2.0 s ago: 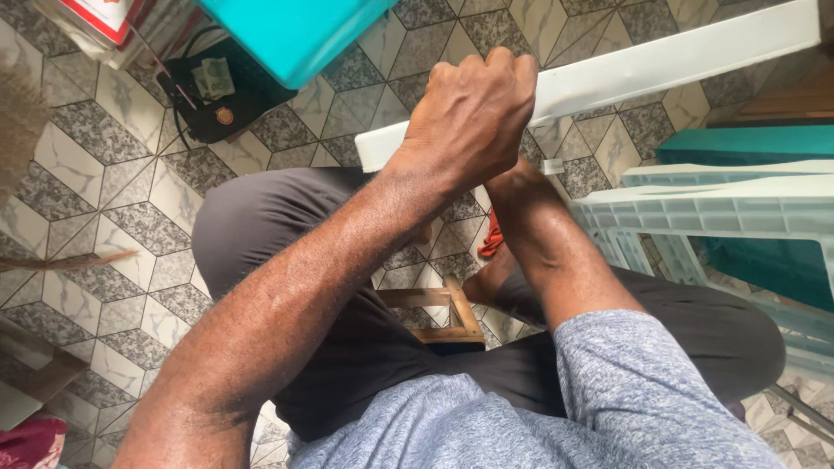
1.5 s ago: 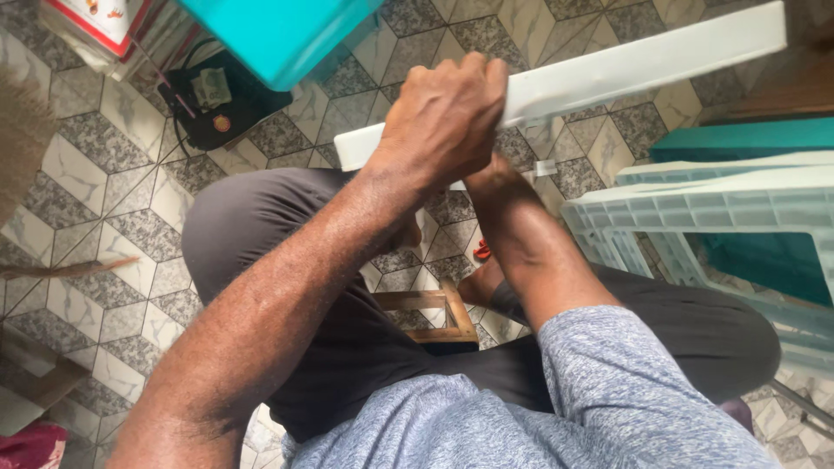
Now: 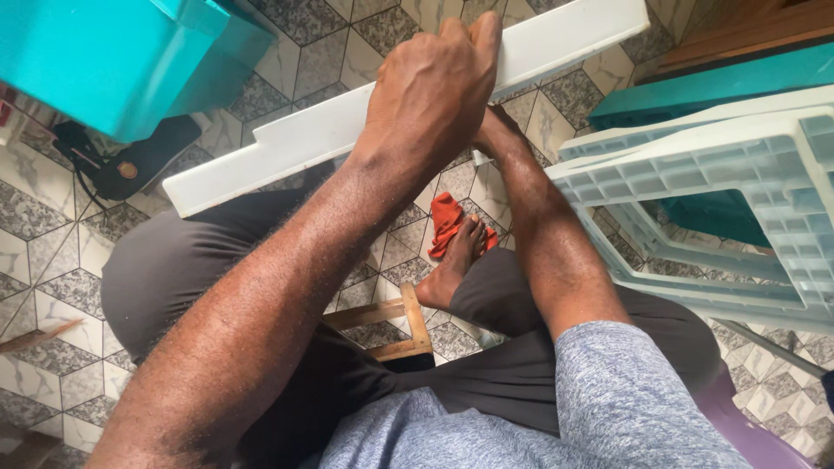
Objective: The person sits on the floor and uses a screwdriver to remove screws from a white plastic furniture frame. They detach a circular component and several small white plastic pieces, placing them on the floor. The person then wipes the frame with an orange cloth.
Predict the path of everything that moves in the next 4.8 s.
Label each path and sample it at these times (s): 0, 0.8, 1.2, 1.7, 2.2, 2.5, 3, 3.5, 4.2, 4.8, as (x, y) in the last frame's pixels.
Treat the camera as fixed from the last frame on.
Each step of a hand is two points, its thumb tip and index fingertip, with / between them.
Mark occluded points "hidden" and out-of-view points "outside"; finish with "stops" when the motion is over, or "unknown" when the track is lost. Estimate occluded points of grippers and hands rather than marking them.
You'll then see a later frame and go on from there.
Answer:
red-handled screwdriver: hidden (498, 131) (498, 102) (496, 131) (485, 145) (476, 190) (487, 234) (528, 225) stops
left hand: (463, 61)/(462, 47) (467, 49)/(463, 42) (480, 52)/(464, 49) (474, 59)/(466, 43) (462, 59)/(468, 37) (462, 66)/(470, 38) (470, 69)/(473, 62) (468, 62)/(474, 65) (531, 88)/(500, 51) (536, 87)/(495, 29)
right hand: (448, 126)/(448, 112) (493, 110)/(485, 110) (479, 62)/(470, 61) (486, 101)/(477, 100) (482, 122)/(472, 124) (475, 179)/(478, 163) (484, 234)/(489, 230) (464, 203)/(472, 197) (343, 180)/(352, 169) (341, 180)/(352, 167)

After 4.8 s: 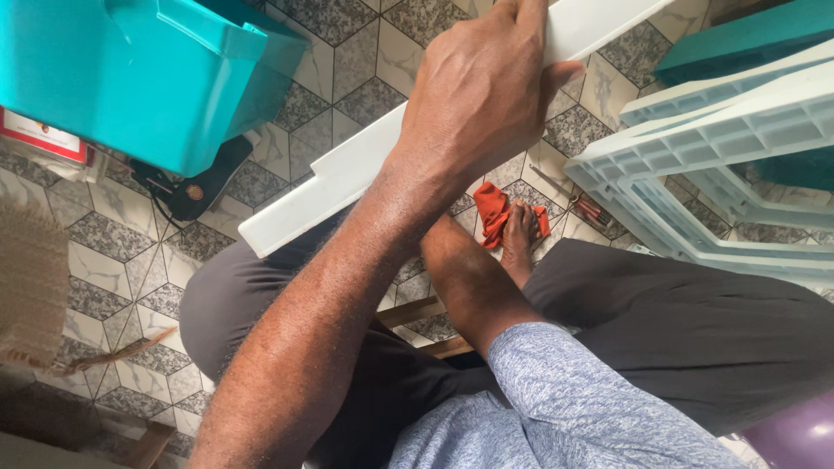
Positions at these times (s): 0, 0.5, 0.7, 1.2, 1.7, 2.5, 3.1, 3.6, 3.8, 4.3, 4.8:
white plastic furniture frame: (401, 133) (401, 132) (405, 129) (405, 125) (414, 130) (419, 124) (574, 18) (572, 11) (570, 10) (571, 7) (575, 2)
left hand: (585, 65)/(528, 4) (581, 61)/outside (587, 60)/outside (590, 58)/outside (592, 65)/(547, 9) (601, 59)/outside (620, 43)/(547, 13) (621, 38)/(541, 12) (613, 36)/(537, 14) stops
right hand: (385, 177)/(394, 161) (383, 176)/(395, 158) (382, 177)/(393, 158) (425, 160)/(449, 143) (484, 184)/(511, 176) (504, 125)/(531, 121) (514, 78)/(521, 84) (512, 81)/(519, 84) stops

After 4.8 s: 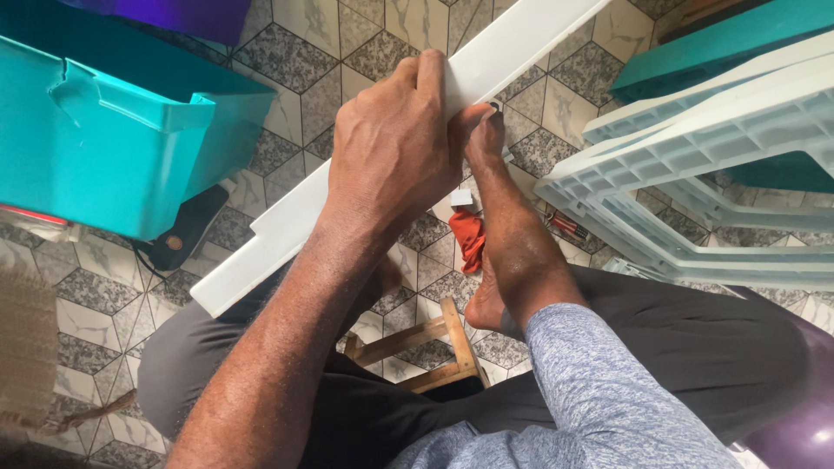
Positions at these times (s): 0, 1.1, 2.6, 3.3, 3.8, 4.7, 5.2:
white plastic furniture frame: (455, 81) (453, 78) (417, 164) (353, 120) (309, 97) (292, 120) (301, 155)
small white plastic caster piece: (494, 107) (490, 117) (471, 175) stops
left hand: (491, 108)/(427, 87) (493, 106)/(429, 88) (379, 215)/(323, 167) (276, 135)/(272, 126) (243, 94)/(215, 88) (296, 144)/(191, 98) (289, 146)/(206, 81)
right hand: (464, 115)/(471, 118) (462, 133)/(481, 126) (465, 210)/(470, 206) (455, 222)/(457, 219) (453, 226)/(454, 227) (451, 238)/(456, 233) (466, 238)/(467, 227)

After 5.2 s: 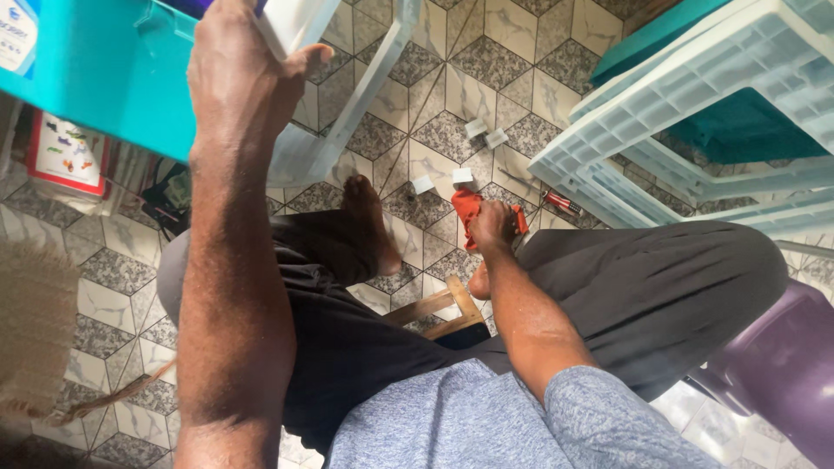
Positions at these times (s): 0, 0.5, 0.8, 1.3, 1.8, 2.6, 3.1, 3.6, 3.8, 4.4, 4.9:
white plastic furniture frame: (339, 59) (335, 68) (312, 75) (312, 75) (312, 75) (312, 75) (312, 75) (312, 75) (317, 50) (330, 53) (372, 72)
orange cloth: (472, 215) (481, 217) (489, 224) (496, 184) (447, 200) (393, 185) (434, 147) (452, 145) (447, 154) (439, 156) (479, 142)
left hand: (329, 55)/outside (331, 16)/outside (357, 33)/outside (404, 136)/(395, 126) (425, 141)/(459, 145) (343, 156)/(401, 163) (345, 190)/(442, 156) (323, 103)/(276, 68) (282, 64)/(207, 12) (291, 63)/(248, 54) (335, 91)/(296, 68)
right hand: (474, 215)/(474, 206) (475, 221)/(481, 216) (496, 210)/(505, 208) (524, 162)/(518, 165) (463, 158)/(453, 171) (393, 200)/(401, 158) (447, 124)/(428, 128) (457, 113)/(444, 128) (454, 119)/(441, 131) (449, 125)/(435, 132) (496, 110)/(479, 113)

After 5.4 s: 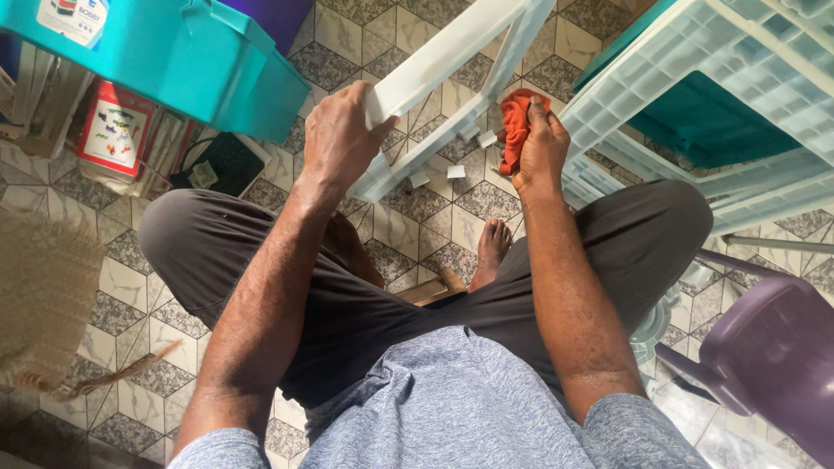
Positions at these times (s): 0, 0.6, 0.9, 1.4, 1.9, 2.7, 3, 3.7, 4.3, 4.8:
white plastic furniture frame: (450, 81) (459, 77) (433, 75) (420, 76) (428, 74) (437, 64) (447, 43) (444, 29) (452, 15) (452, 9)
orange cloth: (517, 125) (444, 135) (422, 125) (387, 158) (388, 173) (394, 186) (397, 191) (402, 152) (406, 116) (449, 66)
left hand: (394, 121)/(372, 98) (402, 131)/(371, 110) (394, 125)/(358, 107) (384, 121)/(355, 107) (388, 126)/(365, 122) (397, 128)/(374, 114) (399, 130)/(376, 116) (409, 123)/(385, 105) stops
right hand: (539, 98)/(525, 101) (451, 123)/(451, 112) (420, 135)/(427, 99) (376, 165)/(379, 163) (383, 177)/(375, 167) (397, 184)/(385, 174) (395, 185)/(392, 176) (426, 128)/(441, 121) (425, 120)/(420, 119) (444, 103)/(447, 98)

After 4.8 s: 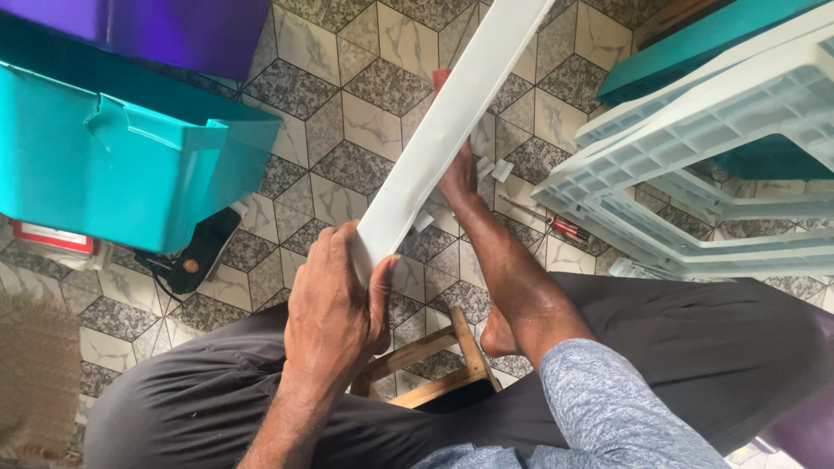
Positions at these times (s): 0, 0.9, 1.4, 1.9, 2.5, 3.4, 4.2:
white plastic furniture frame: (443, 130) (408, 123) (408, 129) (420, 108) (418, 109) (417, 118) (415, 102)
orange cloth: (443, 83) (443, 155) (445, 122) (435, 109) (437, 115) (416, 203) (441, 103)
left hand: (393, 261)/(358, 227) (385, 238)/(333, 206) (408, 183)/(360, 90) (415, 184)/(375, 76) stops
right hand: (439, 131)/(442, 119) (448, 158)/(462, 141) (457, 116)/(469, 97) (428, 120)/(428, 104) (433, 129)/(433, 123) (419, 204)/(419, 205) (429, 82)/(430, 81)

